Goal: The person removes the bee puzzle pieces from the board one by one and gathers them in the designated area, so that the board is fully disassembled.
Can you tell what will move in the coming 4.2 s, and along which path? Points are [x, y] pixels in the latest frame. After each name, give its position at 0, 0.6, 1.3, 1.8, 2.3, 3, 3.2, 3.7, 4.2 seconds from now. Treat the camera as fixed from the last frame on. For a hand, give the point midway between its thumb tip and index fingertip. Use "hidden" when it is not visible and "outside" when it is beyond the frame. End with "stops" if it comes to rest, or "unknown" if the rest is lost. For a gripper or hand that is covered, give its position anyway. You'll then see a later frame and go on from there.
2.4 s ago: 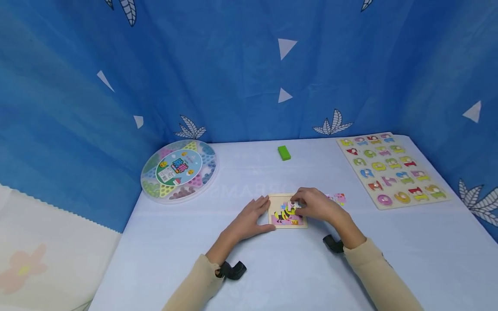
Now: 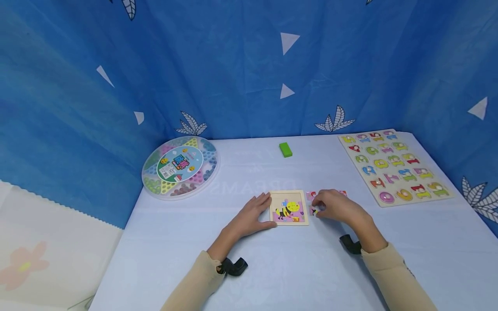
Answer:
right hand: [314, 214] [297, 213] [286, 209] stops

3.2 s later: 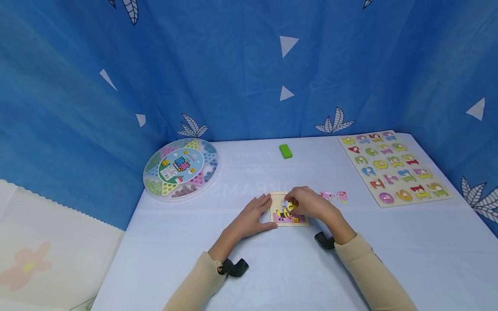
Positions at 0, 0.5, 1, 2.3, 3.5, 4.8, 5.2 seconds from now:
puzzle piece with blue wing and bee stripes: [286, 208] [287, 208] [289, 207] [310, 209] [330, 209] stops
right hand: [287, 209] [288, 209] [289, 209] [311, 211] [331, 212] stops

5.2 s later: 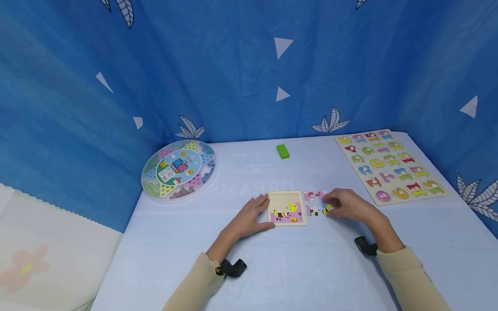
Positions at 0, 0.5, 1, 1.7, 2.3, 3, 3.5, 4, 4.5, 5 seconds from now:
right hand: [326, 211] [314, 212] [300, 211] [292, 211] [293, 211] [292, 211] [292, 211] [293, 211] [294, 209] [301, 210]

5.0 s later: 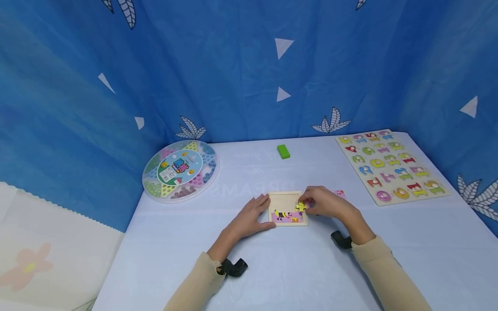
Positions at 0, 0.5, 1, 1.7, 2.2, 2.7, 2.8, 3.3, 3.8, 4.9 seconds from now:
puzzle piece with yellow bee face: [301, 206] [313, 208] [326, 208] [341, 207] [342, 209] [341, 209] [341, 208] [341, 208] hidden [342, 208]
right hand: [302, 210] [313, 211] [326, 211] [341, 210] [342, 212] [341, 212] [341, 212] [340, 211] [324, 210] [285, 212]

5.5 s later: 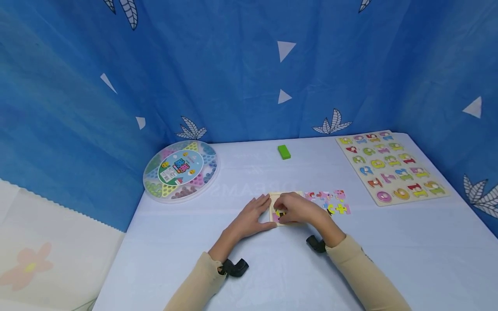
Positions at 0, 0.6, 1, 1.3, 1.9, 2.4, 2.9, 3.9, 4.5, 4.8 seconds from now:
pink corner puzzle piece with yellow and black patch: [278, 216] [278, 215] [277, 215] [277, 216] [278, 215] [277, 215] [277, 215] [296, 217] [308, 218] [314, 223]
right hand: [277, 217] [277, 219] [277, 218] [277, 218] [277, 220] [275, 220] [276, 219] [295, 220] [308, 222] [313, 227]

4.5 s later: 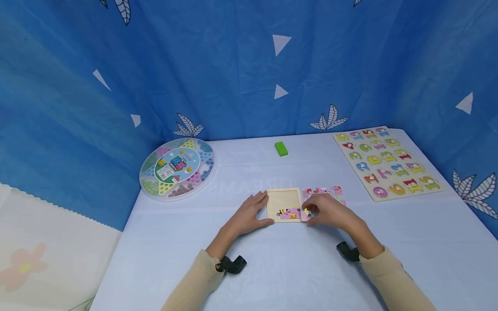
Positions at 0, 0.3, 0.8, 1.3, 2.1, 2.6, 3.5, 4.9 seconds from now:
pink corner puzzle piece with yellow and black patch: [306, 215] [311, 219] [312, 221] [314, 221] [314, 221] [315, 222] [315, 224] hidden
right hand: [305, 219] [311, 223] [312, 226] [313, 227] [313, 225] [303, 219] [282, 218] [284, 218]

